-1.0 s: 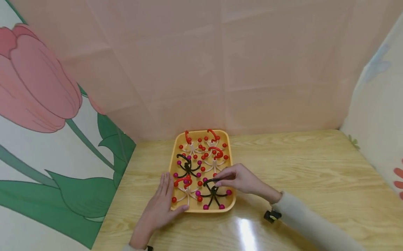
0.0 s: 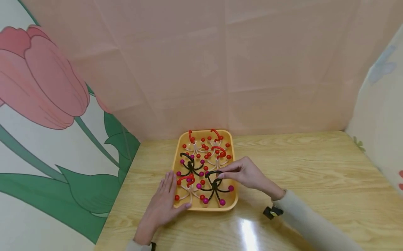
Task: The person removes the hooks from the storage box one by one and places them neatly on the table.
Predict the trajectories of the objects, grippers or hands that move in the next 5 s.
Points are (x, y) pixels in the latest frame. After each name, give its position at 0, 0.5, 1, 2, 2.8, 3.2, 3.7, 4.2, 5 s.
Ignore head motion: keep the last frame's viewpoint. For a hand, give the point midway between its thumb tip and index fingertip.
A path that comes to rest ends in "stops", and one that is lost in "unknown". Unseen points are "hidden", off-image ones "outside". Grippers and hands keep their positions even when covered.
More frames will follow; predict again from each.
black multi-prong hook with magenta balls: (215, 187) (225, 174) (248, 161) (255, 148) (254, 142) stops
right hand: (227, 176) (241, 161) (267, 146) (272, 135) (268, 129) (269, 129) (270, 129) (267, 127) (238, 145)

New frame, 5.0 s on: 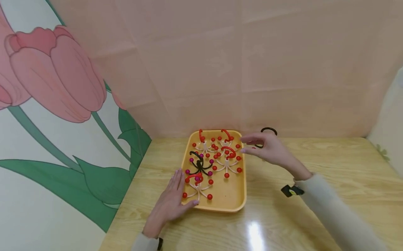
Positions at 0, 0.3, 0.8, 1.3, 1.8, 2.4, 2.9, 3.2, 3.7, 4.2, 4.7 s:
right hand: (248, 147) (238, 151) (219, 166) (210, 173) (204, 177) (204, 178) (205, 177) (203, 179) (204, 177) stops

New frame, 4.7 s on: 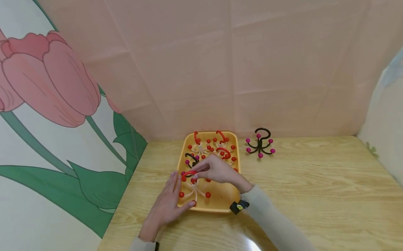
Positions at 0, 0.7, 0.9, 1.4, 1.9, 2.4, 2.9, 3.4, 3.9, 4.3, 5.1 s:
white multi-prong hook with red balls: (195, 186) (206, 175) (214, 172) (237, 163) (262, 159) (282, 155) (287, 151) (289, 147) stops
right hand: (200, 175) (213, 163) (220, 158) (248, 149) (277, 145) (297, 141) (303, 138) (306, 134) stops

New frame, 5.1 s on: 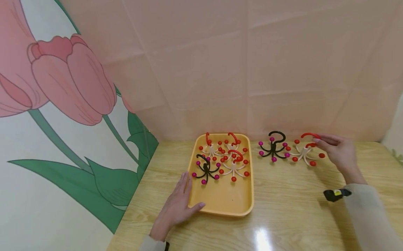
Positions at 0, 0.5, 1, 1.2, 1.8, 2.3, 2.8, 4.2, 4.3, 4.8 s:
white multi-prong hook with red balls: (234, 166) (234, 166) (234, 166) (234, 166) (234, 166) (234, 166) (234, 165) (234, 164) (234, 162) (241, 159)
right hand: (323, 139) (324, 137) (315, 129) (302, 129) (264, 144) (248, 157) (247, 158) (245, 154) (245, 153) (254, 149)

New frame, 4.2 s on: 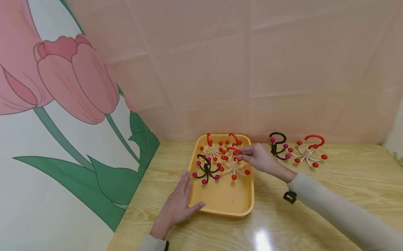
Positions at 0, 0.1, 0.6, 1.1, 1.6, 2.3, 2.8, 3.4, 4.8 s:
white multi-prong hook with red balls: (234, 164) (235, 163) (241, 159) (259, 158) (274, 162) (279, 167) (278, 168) stops
right hand: (246, 154) (246, 153) (254, 149) (273, 147) (292, 151) (296, 158) (293, 158) (290, 157) (286, 150)

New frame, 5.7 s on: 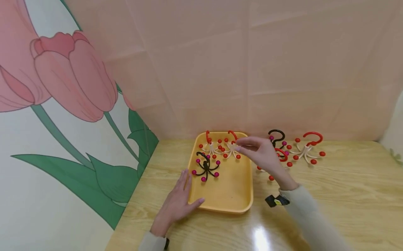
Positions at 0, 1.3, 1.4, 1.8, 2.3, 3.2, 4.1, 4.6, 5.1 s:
black multi-prong hook with magenta balls: (206, 166) (206, 166) (206, 166) (206, 166) (206, 165) (206, 163) (242, 151) (277, 153) (302, 161)
right hand: (243, 147) (210, 155) (210, 155) (212, 157) (212, 157) (214, 154) (260, 141) (300, 143) (325, 151)

